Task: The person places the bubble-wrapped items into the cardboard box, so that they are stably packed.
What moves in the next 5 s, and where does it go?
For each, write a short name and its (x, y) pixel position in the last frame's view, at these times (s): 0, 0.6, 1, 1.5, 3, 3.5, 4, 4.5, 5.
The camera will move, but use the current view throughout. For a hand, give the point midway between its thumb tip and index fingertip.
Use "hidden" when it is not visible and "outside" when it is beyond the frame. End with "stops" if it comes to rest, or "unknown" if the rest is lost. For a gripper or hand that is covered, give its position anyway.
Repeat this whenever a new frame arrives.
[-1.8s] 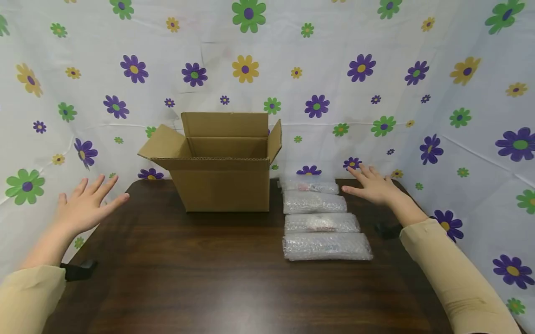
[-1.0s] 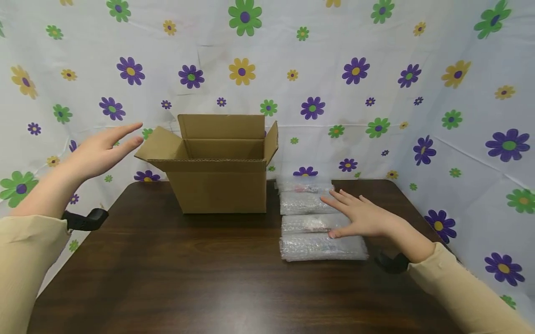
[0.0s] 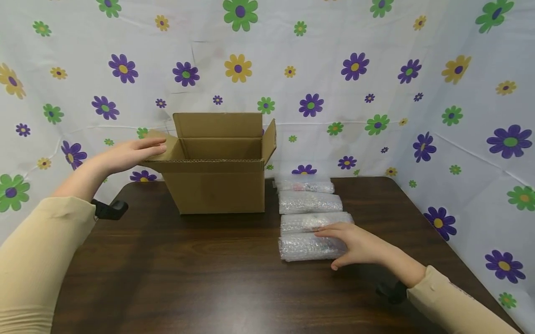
large bubble-wrapped bundle: (323, 247) (323, 247) (323, 247) (323, 247) (322, 250) (323, 250) (321, 248) (323, 241) (322, 225)
left hand: (161, 143) (168, 163) (170, 174) (168, 180) (172, 185) (168, 192) (167, 193) (168, 189) (165, 178)
right hand: (324, 253) (326, 254) (326, 255) (323, 254) (320, 254) (321, 253) (320, 251) (322, 243) (324, 227)

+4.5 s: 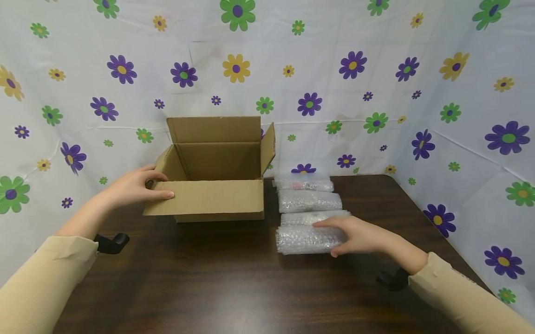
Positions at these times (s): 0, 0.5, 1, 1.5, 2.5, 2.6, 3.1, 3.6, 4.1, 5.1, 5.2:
large bubble-wrapped bundle: (323, 239) (321, 223) (318, 208) (311, 197) (270, 170) (264, 165) (236, 151) (218, 150) (213, 148) (209, 160) (210, 162)
left hand: (167, 189) (165, 178) unknown
right hand: (322, 242) (324, 225) (321, 209) (314, 198) (275, 168) (270, 165) (242, 149) (218, 148) (211, 146) (205, 156) (205, 158)

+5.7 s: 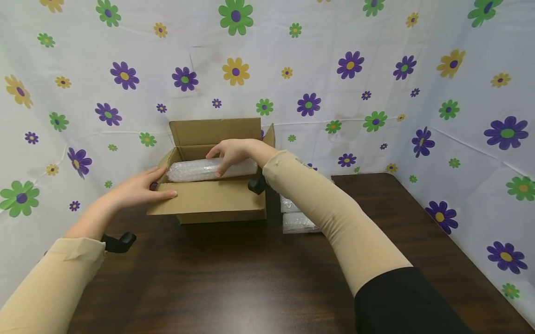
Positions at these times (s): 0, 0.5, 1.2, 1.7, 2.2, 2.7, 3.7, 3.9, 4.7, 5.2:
right hand: (208, 167) (209, 167) (207, 173) (205, 172) (206, 166) (226, 166) (312, 215) (316, 216) (315, 225) (314, 227)

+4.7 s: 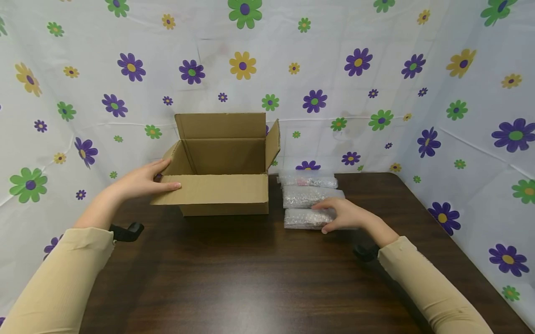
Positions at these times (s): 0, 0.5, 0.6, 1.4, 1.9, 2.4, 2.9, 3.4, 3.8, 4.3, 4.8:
bubble-wrapped bundle with brownish contents: (320, 218) (320, 219) (320, 219) (320, 217) (319, 211) (321, 200) (323, 187) (321, 176) (319, 164) (302, 147) (271, 131)
right hand: (317, 221) (316, 223) (315, 224) (315, 218) (317, 212) (318, 201) (318, 187) (317, 174) (313, 161) (297, 142) (265, 126)

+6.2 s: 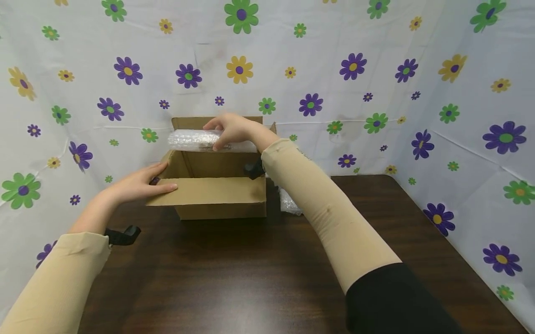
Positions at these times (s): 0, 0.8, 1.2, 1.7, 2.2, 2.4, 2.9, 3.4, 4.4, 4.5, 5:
bubble-wrapped bundle with brownish contents: (215, 141) (218, 151) (220, 151) (223, 153) (230, 175) stops
right hand: (207, 139) (211, 148) (213, 149) (216, 152) (217, 151) (215, 151) (209, 159) (245, 180) (309, 188) (309, 190) (309, 194)

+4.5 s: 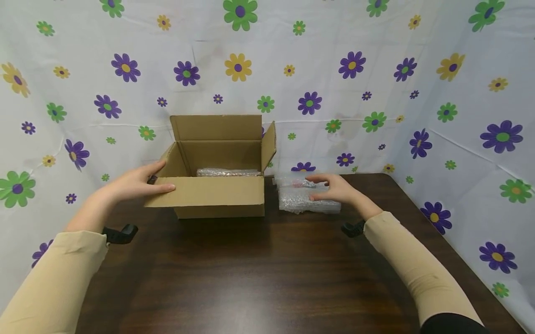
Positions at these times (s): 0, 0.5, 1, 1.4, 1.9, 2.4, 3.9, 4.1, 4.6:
right hand: (308, 188) (308, 192) (307, 193) (305, 197) (303, 198) (303, 198) (306, 193) (307, 193) (311, 191)

